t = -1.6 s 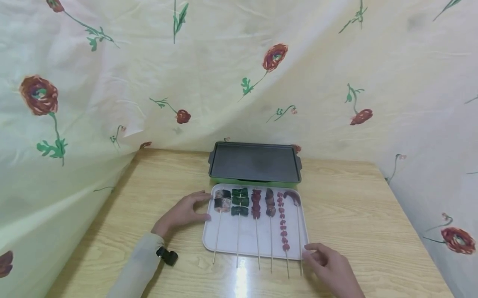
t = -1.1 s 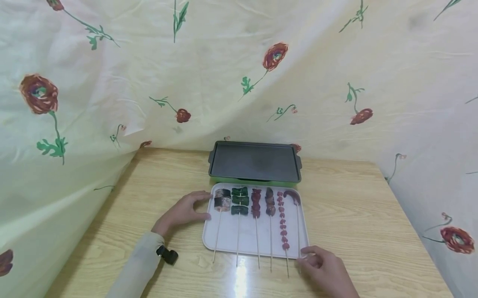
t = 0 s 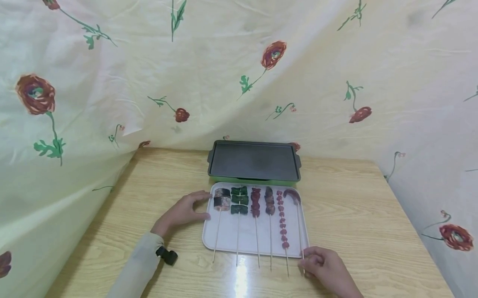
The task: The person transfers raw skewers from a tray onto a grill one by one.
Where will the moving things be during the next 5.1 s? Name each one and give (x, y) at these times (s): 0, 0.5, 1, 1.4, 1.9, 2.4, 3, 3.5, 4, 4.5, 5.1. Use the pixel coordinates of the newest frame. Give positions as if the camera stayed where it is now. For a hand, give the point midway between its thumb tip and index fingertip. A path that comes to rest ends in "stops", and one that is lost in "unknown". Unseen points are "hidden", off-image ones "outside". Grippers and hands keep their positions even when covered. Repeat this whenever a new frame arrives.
purple octopus tentacle skewer: (297, 199) (302, 194) (304, 175) (298, 157) (295, 150) (291, 151) stops
right hand: (309, 259) (313, 260) (315, 240) (308, 214) (305, 198) (303, 195) (304, 194) (312, 208) (307, 237) (299, 257) (295, 261)

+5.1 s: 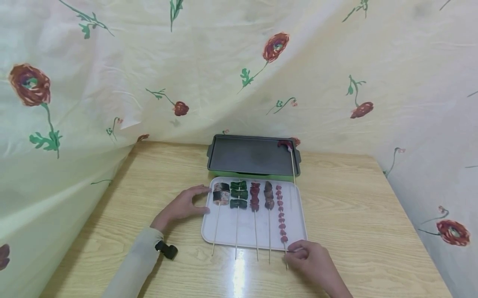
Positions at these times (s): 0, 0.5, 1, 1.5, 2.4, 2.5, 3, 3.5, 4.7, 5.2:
skewer of small red sausage pieces: (282, 215) (282, 215) (284, 213) (284, 210) (287, 176) (286, 172) (284, 161) (279, 159) stops
right hand: (293, 256) (293, 255) (299, 251) (300, 251) (302, 217) (301, 211) (296, 192) (292, 186) (296, 191) (292, 219)

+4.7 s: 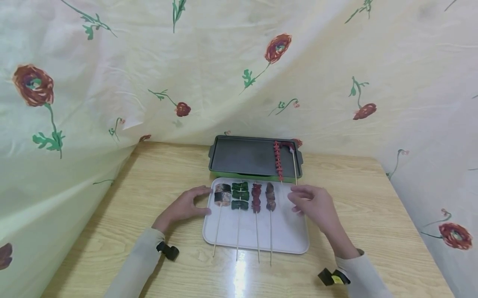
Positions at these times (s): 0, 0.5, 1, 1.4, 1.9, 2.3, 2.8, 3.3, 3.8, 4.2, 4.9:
brown meat chunk skewer: (271, 202) (271, 202) (271, 202) (271, 202) (270, 202) (271, 202) (271, 202) (273, 202) (269, 199) (270, 182) (275, 149)
right hand: (298, 193) (293, 221) (287, 244) (281, 252) (277, 253) (276, 254) (278, 254) (282, 256) (281, 261) (282, 243) (282, 198)

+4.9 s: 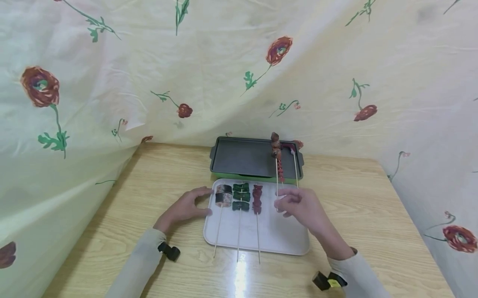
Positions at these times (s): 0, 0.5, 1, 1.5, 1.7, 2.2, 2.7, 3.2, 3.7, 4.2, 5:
right hand: (283, 198) (282, 188) (281, 187) (281, 187) (281, 186) (282, 189) (286, 195) (277, 226) (270, 243) (265, 250) (268, 255)

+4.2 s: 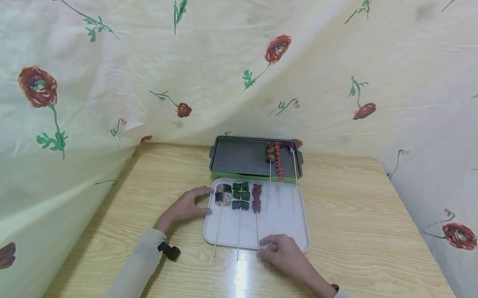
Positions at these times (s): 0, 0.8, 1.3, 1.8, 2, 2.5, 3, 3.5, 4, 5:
dark red meat skewer: (257, 203) (258, 205) (259, 205) (257, 196) (260, 187) (265, 164) (263, 151) (262, 151) (261, 153) (260, 155)
right hand: (265, 249) (268, 253) (272, 260) (271, 255) (271, 244) (273, 217) (272, 197) (270, 188) stops

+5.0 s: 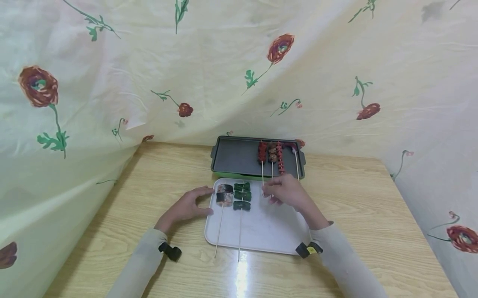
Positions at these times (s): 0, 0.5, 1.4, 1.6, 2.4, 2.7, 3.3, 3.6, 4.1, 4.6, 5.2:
green pepper skewer: (242, 198) (242, 198) (242, 198) (242, 198) (242, 197) (242, 197) (242, 198) (242, 198) (243, 200) (244, 196) (250, 171)
right hand: (271, 188) (270, 194) (252, 238) (250, 244) (246, 246) (246, 247) (241, 247) (241, 246) (247, 251) (251, 254) (256, 229)

